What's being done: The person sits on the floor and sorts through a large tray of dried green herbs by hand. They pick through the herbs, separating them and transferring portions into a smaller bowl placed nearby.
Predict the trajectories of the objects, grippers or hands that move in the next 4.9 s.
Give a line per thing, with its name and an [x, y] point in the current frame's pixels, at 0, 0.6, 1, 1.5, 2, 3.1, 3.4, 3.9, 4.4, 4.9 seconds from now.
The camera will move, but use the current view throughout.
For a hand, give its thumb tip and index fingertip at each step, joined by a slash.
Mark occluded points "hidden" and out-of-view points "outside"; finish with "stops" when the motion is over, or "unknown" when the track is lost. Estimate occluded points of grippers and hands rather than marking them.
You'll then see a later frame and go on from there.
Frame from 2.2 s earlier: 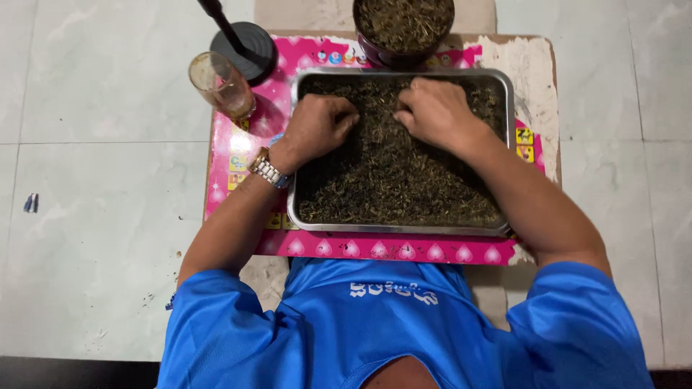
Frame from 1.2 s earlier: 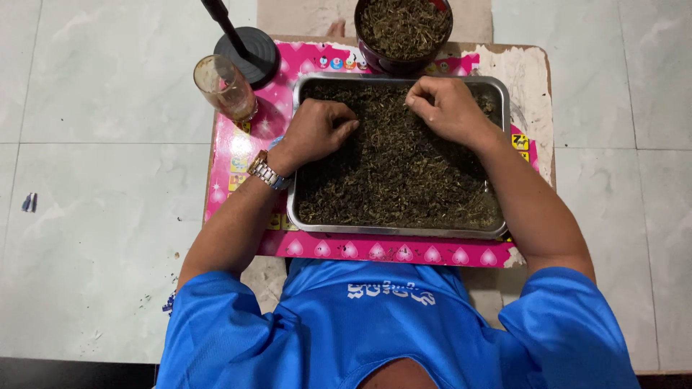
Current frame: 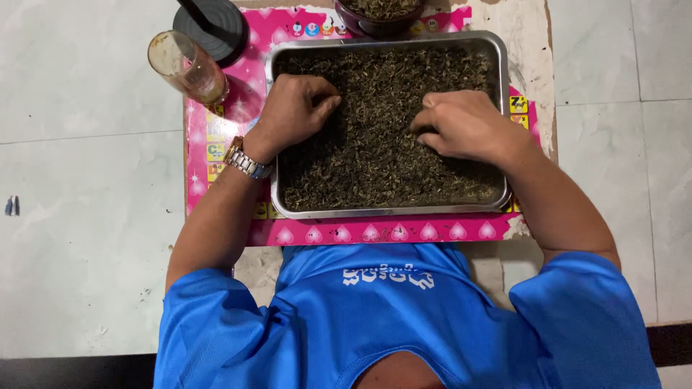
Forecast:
dried green herbs: [386, 130] [386, 130] [386, 130] [386, 130] [386, 130] [383, 125] [388, 106] [387, 127] stops
left hand: [337, 101]/[338, 97] [334, 104]/[335, 99] [334, 104]/[335, 99] [335, 104]/[336, 99] [335, 105]/[335, 100] [348, 114]/[337, 94] [381, 119]/[380, 96] [330, 167]/[335, 129] [356, 132]/[364, 107] [342, 25]/[318, 21]
right hand: [423, 138]/[417, 126] [409, 129]/[414, 126] [407, 131]/[408, 121] [427, 137]/[426, 136] [417, 139]/[422, 139] [404, 125]/[411, 98] [395, 113]/[385, 81] [436, 150]/[430, 111] [418, 136]/[405, 84] [415, 129]/[410, 95]

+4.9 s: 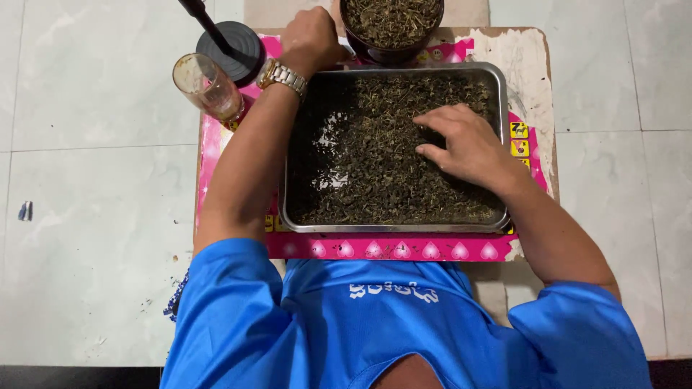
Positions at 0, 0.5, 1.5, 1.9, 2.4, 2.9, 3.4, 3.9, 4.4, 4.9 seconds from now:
left hand: [353, 54]/[331, 50] [326, 41]/[323, 42] [353, 109]/[351, 121] [374, 163]/[381, 139] [378, 129]/[364, 134] [376, 155]/[392, 144] [338, 114]/[348, 115] [353, 122]/[356, 118] [357, 131]/[353, 129] [361, 101]/[358, 105]
right hand: [419, 150]/[415, 119] [419, 150]/[414, 123] [406, 170]/[398, 134] [403, 149]/[393, 131] [406, 131]/[403, 123] [410, 140]/[399, 123] [417, 119]/[411, 114] [416, 120]/[408, 116] [409, 132]/[403, 126] [408, 131]/[406, 124]

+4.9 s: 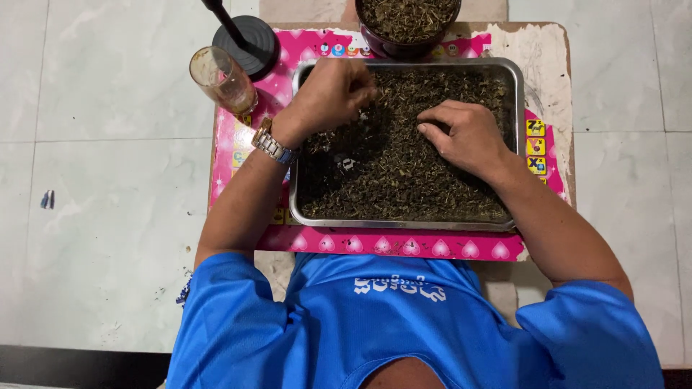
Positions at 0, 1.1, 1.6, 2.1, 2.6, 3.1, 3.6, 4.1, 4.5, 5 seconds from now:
left hand: [372, 94]/[369, 98] [376, 159]/[384, 137] [357, 107]/[363, 105] [397, 89]/[385, 87] [394, 85]/[396, 90] [395, 74]/[392, 82] [401, 19]/[391, 31] [390, 90]/[399, 90] [394, 84]/[394, 90] [389, 80]/[397, 84]
right hand: [419, 126]/[418, 118] [400, 154]/[401, 126] [427, 115]/[426, 109] stops

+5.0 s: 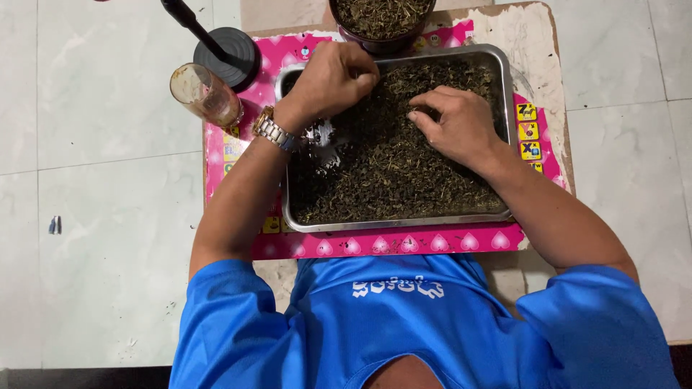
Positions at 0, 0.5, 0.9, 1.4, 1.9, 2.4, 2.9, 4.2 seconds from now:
left hand: [369, 78]/[377, 82] [360, 22]/[360, 26] [333, 103]/[340, 104] [338, 107]/[333, 104] [356, 99]/[351, 93] [359, 93]/[355, 95] [363, 86]/[358, 91] [374, 119]/[379, 110]
right hand: [410, 113]/[411, 103] [410, 115]/[411, 104] [409, 115]/[410, 105] [412, 115]/[408, 104] [413, 114]/[408, 105] [411, 116]/[408, 104] [409, 117]/[410, 107] [392, 116]/[390, 107]

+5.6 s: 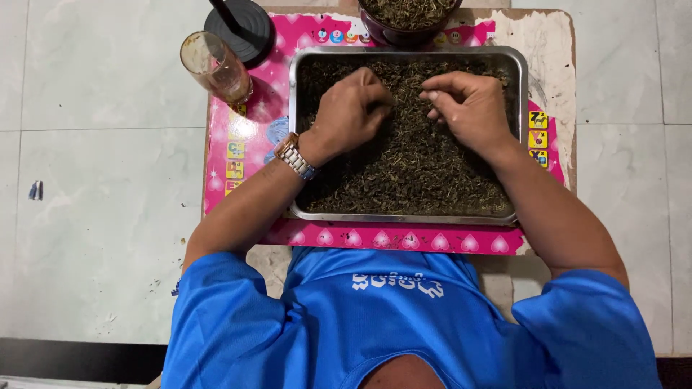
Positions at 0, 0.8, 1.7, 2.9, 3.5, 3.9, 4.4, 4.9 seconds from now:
left hand: [385, 110]/[390, 104] [389, 126]/[390, 119] [378, 118]/[380, 113] [386, 104]/[389, 99] [381, 98]/[392, 91] [378, 98]/[380, 94] [378, 71]/[378, 73] [362, 52]/[364, 42]
right hand: [429, 95]/[423, 87] [432, 29]/[435, 24] [410, 102]/[407, 92] [413, 94]/[414, 93] [413, 94]/[408, 85] outside [377, 56]/[381, 84] [388, 35]/[384, 46]

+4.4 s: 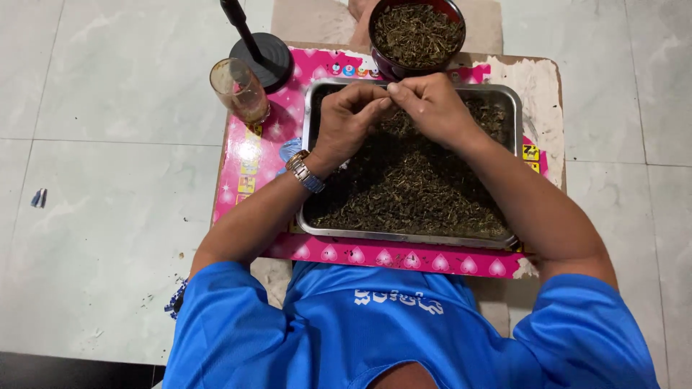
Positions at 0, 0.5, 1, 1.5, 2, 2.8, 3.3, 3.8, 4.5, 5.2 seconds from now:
left hand: [389, 100]/[388, 102] [375, 83]/[377, 75] [389, 117]/[387, 96] [391, 143]/[381, 129] [392, 139]/[391, 135] [398, 155]/[401, 144] [390, 107]/[391, 104] [394, 122]/[397, 113] [394, 124]/[394, 119] [389, 134]/[383, 125]
right hand: [389, 87]/[391, 112] [399, 70]/[395, 79] [418, 86]/[419, 75] [408, 142]/[411, 129] [408, 140]/[408, 136] [409, 155]/[399, 138] [421, 116]/[421, 111] [416, 121]/[417, 118] outside/[434, 1] [424, 131]/[422, 116]

